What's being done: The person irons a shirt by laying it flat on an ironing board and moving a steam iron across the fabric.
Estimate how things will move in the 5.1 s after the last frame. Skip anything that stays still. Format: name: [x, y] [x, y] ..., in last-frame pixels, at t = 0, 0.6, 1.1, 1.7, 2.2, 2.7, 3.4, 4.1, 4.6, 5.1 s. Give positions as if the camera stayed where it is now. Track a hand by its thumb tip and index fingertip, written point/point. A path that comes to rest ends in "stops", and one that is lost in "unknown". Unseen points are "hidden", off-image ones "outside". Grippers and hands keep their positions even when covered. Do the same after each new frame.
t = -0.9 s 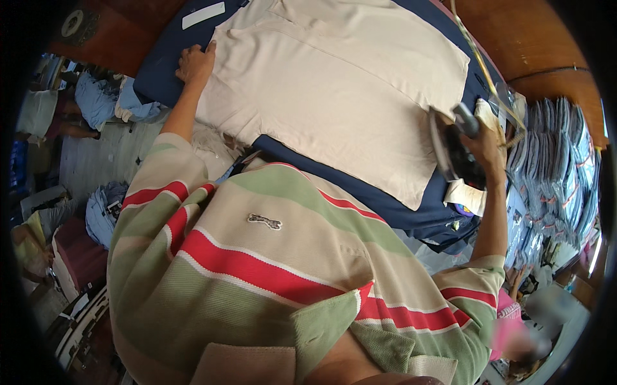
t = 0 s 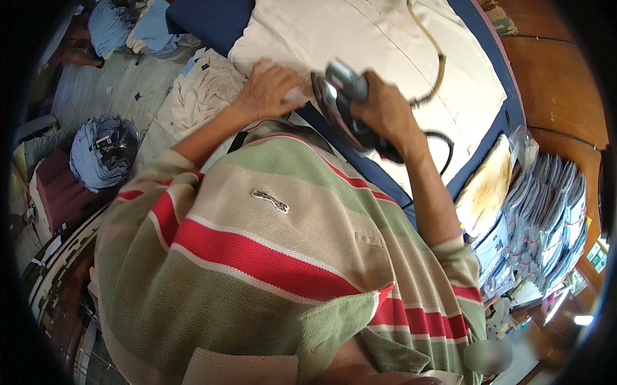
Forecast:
black and silver steam iron: [352, 114] [356, 76] [368, 143] [448, 165] [436, 201] [455, 154] [389, 150] [351, 36] [294, 25] [329, 47]
left hand: [300, 91]/[298, 72] [288, 97]/[286, 92] [288, 96]/[288, 87] [336, 96]/[346, 70] [332, 95]/[342, 69] [332, 97]/[343, 71] [329, 66]/[335, 44] outside [250, 37]/[239, 17] [247, 34]/[241, 12]
right hand: [356, 102]/[365, 82] [354, 53]/[366, 40] [374, 140]/[376, 117] [460, 149]/[469, 145] [453, 193]/[460, 190] [465, 148]/[472, 138] [397, 150]/[404, 132] [348, 19]/[357, 7] [294, 11]/outside [332, 39]/[331, 22]

